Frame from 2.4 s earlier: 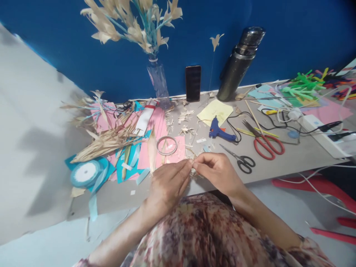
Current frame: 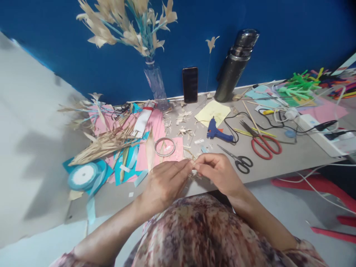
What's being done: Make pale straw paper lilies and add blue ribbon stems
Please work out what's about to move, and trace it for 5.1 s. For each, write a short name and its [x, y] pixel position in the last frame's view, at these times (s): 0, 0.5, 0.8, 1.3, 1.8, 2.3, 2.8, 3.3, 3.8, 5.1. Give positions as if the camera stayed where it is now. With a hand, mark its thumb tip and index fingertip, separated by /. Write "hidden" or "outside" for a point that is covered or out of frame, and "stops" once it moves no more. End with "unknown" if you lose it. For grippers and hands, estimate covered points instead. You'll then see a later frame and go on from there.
small piece of white double-sided tape: [194, 171] [194, 171] [192, 170] [188, 155] [187, 150] [186, 151] [187, 158] [187, 162] stops
left hand: [184, 176]/[195, 165] [186, 176]/[197, 165] [188, 170]/[194, 165] [189, 156]/[188, 156] [183, 149]/[187, 149] [185, 150]/[186, 151] [186, 159]/[187, 160] [186, 162]/[185, 165] [184, 159]/[184, 164] [181, 160]/[181, 168]
right hand: [195, 167]/[198, 175] [196, 168]/[197, 174] [194, 165]/[196, 173] [193, 157]/[193, 160] [189, 151]/[193, 158] [186, 148]/[194, 158] [186, 155]/[198, 165] [187, 159]/[197, 167] [184, 157]/[195, 167] [189, 158]/[188, 163]

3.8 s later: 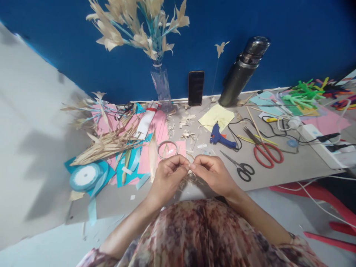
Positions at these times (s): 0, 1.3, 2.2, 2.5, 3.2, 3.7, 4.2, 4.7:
left hand: [189, 167]/[189, 172] [186, 168]/[186, 176] [187, 168]/[188, 177] [188, 167]/[188, 174] [188, 167]/[188, 176] [186, 167]/[189, 171] [185, 167]/[190, 171] [182, 167]/[186, 173]
right hand: [190, 165]/[200, 176] [194, 166]/[193, 171] [196, 167]/[194, 171] [194, 167]/[193, 170] [194, 168]/[194, 171] [193, 165]/[193, 169] [193, 166]/[191, 170] [190, 168]/[190, 171]

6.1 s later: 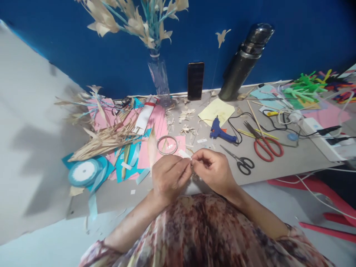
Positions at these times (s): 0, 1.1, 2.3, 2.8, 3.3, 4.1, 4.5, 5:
small piece of white double-sided tape: [191, 162] [190, 165] [190, 174] [187, 179] [192, 180] [192, 179] [190, 180] [189, 183]
left hand: [188, 162]/[191, 165] [185, 163]/[191, 167] [189, 171]/[186, 174] [183, 174]/[182, 172] [193, 185]/[188, 180] [196, 183]/[190, 179] [194, 183]/[191, 178] [188, 181]/[185, 177]
right hand: [194, 164]/[194, 167] [192, 166]/[192, 168] [195, 176]/[190, 181] [195, 176]/[193, 185] [195, 181]/[189, 169] [193, 181]/[194, 179] [190, 182]/[193, 177] [193, 183]/[194, 181]

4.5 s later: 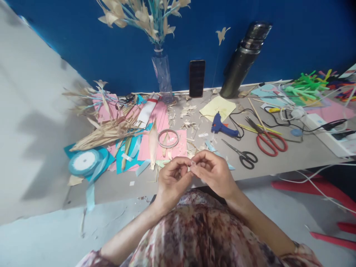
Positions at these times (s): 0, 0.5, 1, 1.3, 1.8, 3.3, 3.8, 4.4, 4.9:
small piece of white double-sided tape: [190, 168] [189, 170] [191, 168] [191, 171] [201, 161] [209, 141] [187, 133] [179, 122] [177, 118]
pale straw lily on a thin stem: [190, 125] [190, 125] [190, 125] [190, 125] [190, 125] [171, 112] [167, 130] [146, 133] [106, 166]
left hand: [194, 170]/[192, 166] [188, 167]/[185, 165] [196, 171]/[188, 168] [187, 167]/[187, 167] [151, 149]/[152, 152] [176, 119]/[171, 128] [170, 133]/[170, 141] [155, 142]/[156, 149] [106, 164]/[131, 160]
right hand: [190, 168]/[193, 165] [193, 170]/[194, 169] [193, 170]/[195, 173] [196, 170]/[199, 175] [204, 161]/[207, 167] [212, 145]/[214, 151] [191, 132]/[192, 135] [183, 125]/[187, 131] [186, 118]/[189, 122]

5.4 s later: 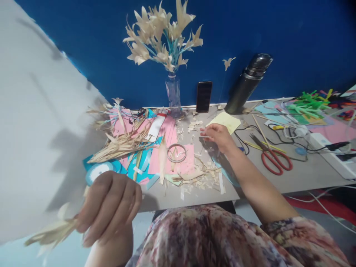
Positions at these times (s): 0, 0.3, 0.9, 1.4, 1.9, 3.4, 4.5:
small piece of white double-sided tape: [200, 135] [192, 149] [194, 164] [195, 162] [196, 163] hidden hidden
pale straw lily on a thin stem: [53, 232] [176, 172] [199, 172] [201, 172] [200, 174] [195, 160] [175, 153]
left hand: [70, 208]/[109, 195] [166, 171]/[166, 175] [193, 169]/[191, 173] [194, 169]/[191, 168] [194, 171]/[192, 170] [193, 162]/[191, 155] [182, 159]/[176, 161]
right hand: [201, 130]/[206, 131] [195, 141]/[197, 143] [196, 167]/[197, 168] [195, 172]/[196, 171] [195, 175]/[198, 172] [195, 166]/[196, 166] [190, 164]/[185, 159]

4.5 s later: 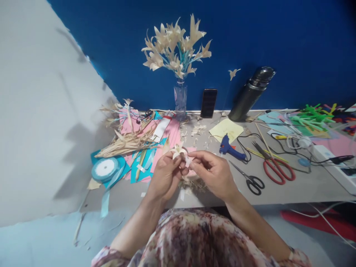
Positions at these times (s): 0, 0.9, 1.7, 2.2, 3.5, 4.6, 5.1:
pale straw lily on a thin stem: [179, 152] [180, 152] [184, 158] [186, 157] [194, 162] [197, 163] [200, 174]
left hand: [185, 157]/[179, 159] [182, 156]/[177, 158] [187, 159]/[183, 160] [188, 162]/[182, 162] [194, 167]/[188, 173] [198, 168]/[191, 170] [201, 177]/[193, 178]
right hand: [192, 163]/[188, 159] [190, 159]/[187, 156] [195, 159]/[187, 159] [192, 163]/[191, 167] [198, 168]/[197, 172] [199, 172]/[197, 172] [201, 179]/[199, 178]

